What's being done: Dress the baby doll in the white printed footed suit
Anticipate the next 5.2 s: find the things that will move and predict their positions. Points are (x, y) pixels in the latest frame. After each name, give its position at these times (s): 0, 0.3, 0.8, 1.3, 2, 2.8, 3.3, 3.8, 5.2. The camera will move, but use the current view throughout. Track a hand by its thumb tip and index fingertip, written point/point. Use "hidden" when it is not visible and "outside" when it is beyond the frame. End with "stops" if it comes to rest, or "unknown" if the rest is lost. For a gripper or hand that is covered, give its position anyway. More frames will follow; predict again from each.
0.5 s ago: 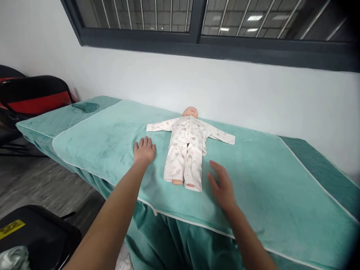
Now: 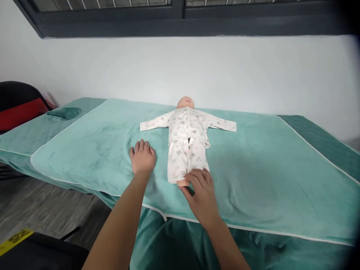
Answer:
left hand: (150, 148)/(148, 141) (150, 148)/(148, 142) (151, 148)/(149, 143) (150, 148)/(149, 142) (150, 148)/(149, 143) (150, 149)/(149, 143) (150, 149)/(150, 143) (150, 149)/(149, 144) outside/(96, 269)
right hand: (183, 184)/(184, 179) (190, 182)/(189, 185) (195, 192)/(194, 186) (206, 191)/(204, 191) (198, 138)/(202, 129) (174, 188)/(172, 193) (172, 183)/(171, 186) (204, 139)/(202, 134) (204, 170)/(203, 155)

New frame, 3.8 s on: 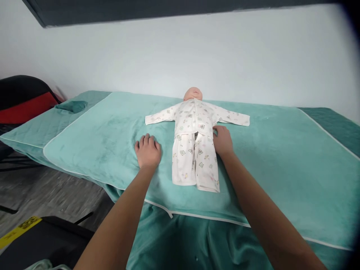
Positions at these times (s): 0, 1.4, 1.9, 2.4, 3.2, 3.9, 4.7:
white printed footed suit: (40, 265) (40, 265) outside outside (204, 184) (255, 137) (255, 137)
left hand: (155, 143)/(155, 138) outside/(106, 254) outside outside (176, 180)/(176, 168) (192, 96)/(196, 92) (191, 96)/(197, 95)
right hand: (213, 133)/(210, 129) (212, 167)/(211, 151) unknown

